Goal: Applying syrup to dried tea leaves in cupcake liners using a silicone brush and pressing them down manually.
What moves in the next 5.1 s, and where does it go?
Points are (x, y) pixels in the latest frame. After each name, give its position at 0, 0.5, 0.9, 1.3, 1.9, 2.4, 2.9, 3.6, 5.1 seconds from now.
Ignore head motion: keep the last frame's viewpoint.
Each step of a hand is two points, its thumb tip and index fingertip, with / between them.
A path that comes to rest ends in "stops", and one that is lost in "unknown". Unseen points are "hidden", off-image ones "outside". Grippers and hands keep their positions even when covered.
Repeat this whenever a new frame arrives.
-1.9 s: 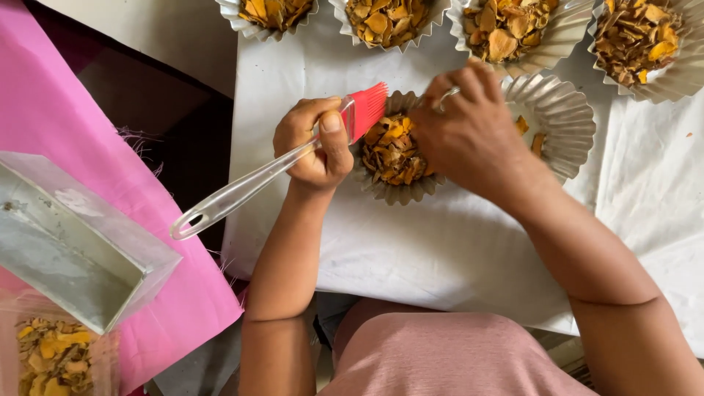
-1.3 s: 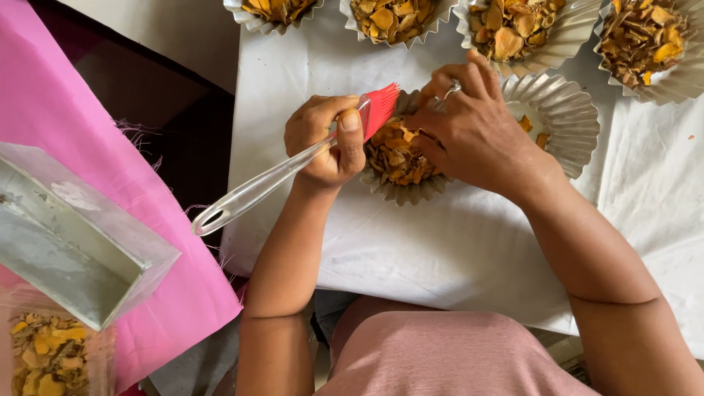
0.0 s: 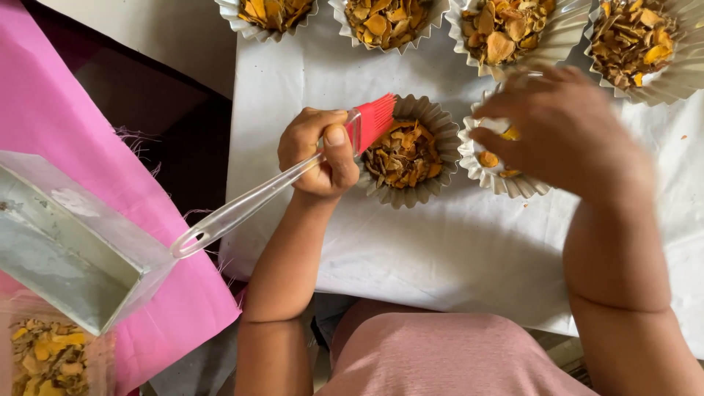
red silicone brush with clear handle: (290, 176) (294, 174) (296, 173) (278, 150) (280, 160) (328, 178) (326, 173) (287, 190) (310, 209)
left hand: (333, 131)/(333, 114) (341, 129)/(339, 116) (342, 129)/(340, 116) (335, 121)/(343, 112) (338, 131)/(345, 119) (380, 139)/(381, 135) (385, 148)/(379, 158) (331, 152)/(340, 141) (377, 170)/(380, 164)
right hand: (467, 135)/(472, 114) (429, 123)/(416, 125) (415, 121)/(426, 128) (422, 126)/(418, 129) (414, 131)/(415, 116) (423, 125)/(424, 106) (435, 129)/(438, 108) (413, 137)/(418, 133) (431, 129)/(432, 131)

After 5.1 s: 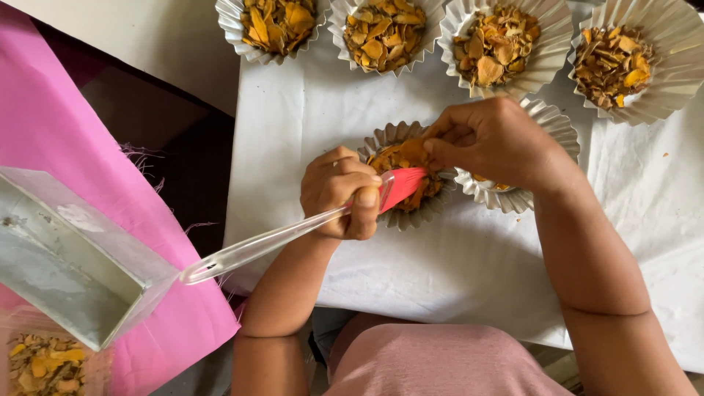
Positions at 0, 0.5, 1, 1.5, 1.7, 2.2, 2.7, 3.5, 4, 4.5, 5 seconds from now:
red silicone brush with clear handle: (311, 223) (294, 181) (295, 187) (319, 227) (329, 212) (326, 201) (321, 202) (301, 186) (314, 194) (307, 194) (310, 225)
left hand: (375, 186)/(379, 181) (347, 145)/(349, 142) (349, 147)/(350, 142) (372, 191)/(376, 173) (380, 166)/(381, 158) (373, 156)/(374, 147) (372, 161)/(374, 148) (355, 146)/(357, 144) (363, 152)/(368, 148) (358, 154)/(364, 147) (363, 185)/(367, 172)
right hand: (427, 147)/(428, 149) (524, 153)/(558, 164) (425, 172)/(422, 177) (435, 151)/(429, 155) (444, 149)/(440, 155) (452, 164)/(457, 162) (428, 192)/(437, 180) (528, 155)/(564, 174) (405, 183)/(403, 171) (410, 177)/(406, 172) (438, 159)/(429, 157)

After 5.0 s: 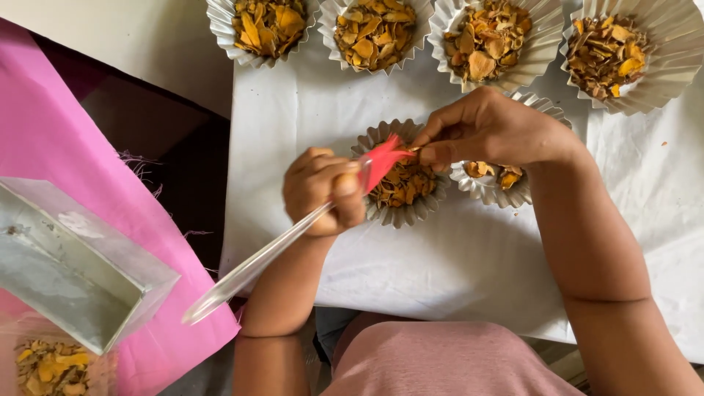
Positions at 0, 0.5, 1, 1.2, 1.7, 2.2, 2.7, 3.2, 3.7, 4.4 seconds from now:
red silicone brush with clear handle: (301, 227) (306, 206) (303, 205) (296, 212) (299, 213) (303, 213) (306, 212) (296, 213) (332, 211) (319, 206)
left hand: (351, 186)/(356, 173) (350, 162)/(351, 156) (352, 159)/(352, 152) (343, 166)/(344, 158) (349, 168)/(354, 157) (353, 169)/(357, 158) (353, 169)/(357, 158) (346, 171)/(353, 160) (376, 174)/(376, 178) (369, 161)/(369, 164)
right hand: (428, 158)/(419, 156) (516, 153)/(510, 150) (499, 139)/(528, 157) (409, 163)/(422, 163) (400, 179)/(411, 172) (396, 192)/(392, 177) (403, 185)/(399, 172) (420, 189)/(418, 185) (439, 171)/(428, 166) (466, 167)/(476, 155)

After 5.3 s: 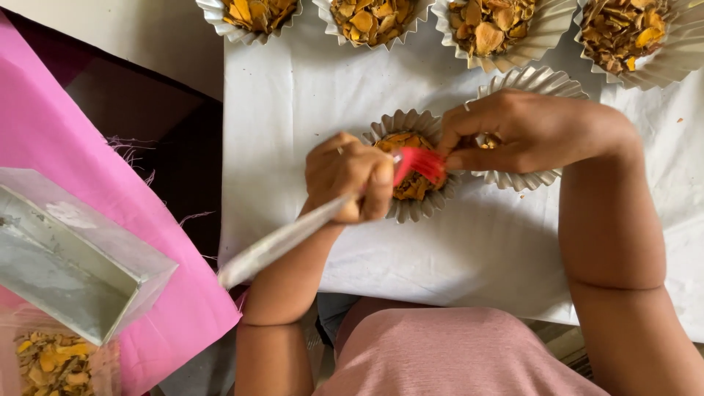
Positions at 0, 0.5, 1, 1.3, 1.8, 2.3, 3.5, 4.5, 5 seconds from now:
red silicone brush with clear handle: (330, 210) (313, 186) (318, 185) (322, 186) (318, 189) (307, 180) (307, 203) (309, 184) (302, 202)
left hand: (374, 167)/(376, 171) (364, 140)/(364, 145) (368, 140)/(370, 142) (369, 141)/(371, 143) (362, 154)/(363, 164) (358, 138)/(357, 141) (370, 157)/(368, 160) (358, 136)/(359, 139) (360, 159)/(361, 150)
right hand: (452, 165)/(442, 164) (519, 141)/(518, 135) (419, 165)/(428, 165) (415, 168)/(427, 169) (452, 166)/(452, 161) (516, 165)/(543, 156) (440, 149)/(445, 146) (424, 154)/(427, 161) (436, 156)/(438, 162)

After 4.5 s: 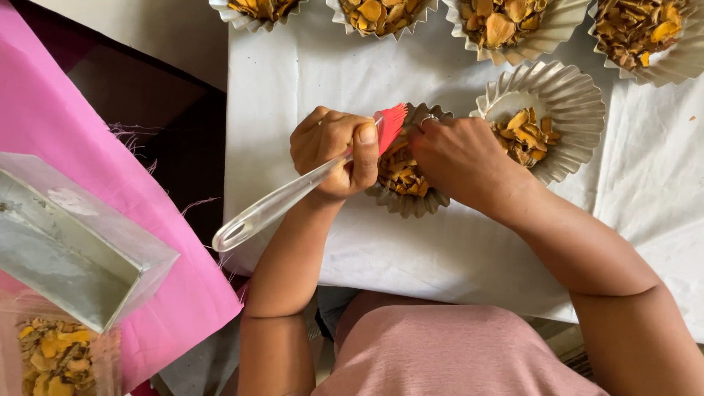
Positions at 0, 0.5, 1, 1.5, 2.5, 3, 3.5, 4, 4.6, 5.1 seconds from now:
red silicone brush with clear handle: (316, 176) (308, 193) (333, 242) (338, 219) (317, 207) (292, 196) (292, 210) (291, 191) (292, 189) (297, 197)
long orange dried slice: hidden hidden (445, 154) (462, 124) (526, 112) stops
small yellow dried slice: hidden hidden hidden hidden hidden hidden (432, 150) (511, 144) hidden hidden
left hand: (366, 128)/(367, 131) (368, 151)/(369, 143) (380, 186)/(381, 171) (392, 163)/(393, 169) (370, 159)/(369, 146) (352, 153)/(359, 145) (342, 165)/(348, 155) (343, 145)/(344, 138) (346, 141)/(351, 134) (353, 149)/(356, 141)
right hand: (431, 149)/(433, 156) (444, 150)/(445, 157) (445, 153)/(435, 156) (480, 131)/(486, 146) (408, 172)/(419, 168) (426, 159)/(418, 155) (434, 147)/(422, 143) (529, 141)/(502, 123) (429, 165)/(429, 159) (427, 166)/(419, 160)

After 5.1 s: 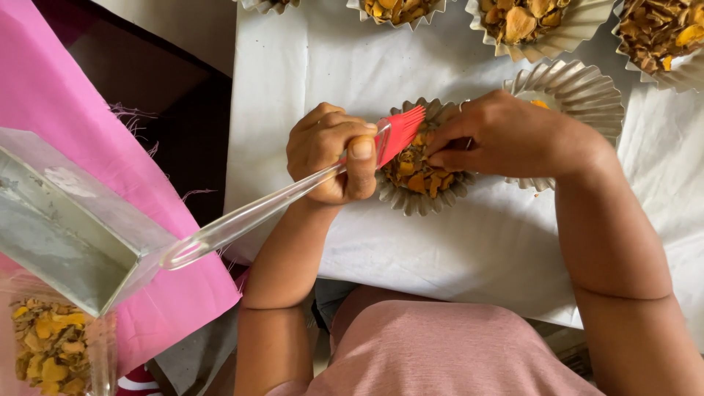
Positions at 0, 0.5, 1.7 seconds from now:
red silicone brush with clear handle: (303, 187) (309, 217) (308, 183)
left hand: (363, 140)/(366, 132) (366, 167)/(372, 157) (364, 137)/(365, 129)
right hand: (436, 161)/(428, 155) (456, 151)/(430, 134) (424, 161)/(423, 157)

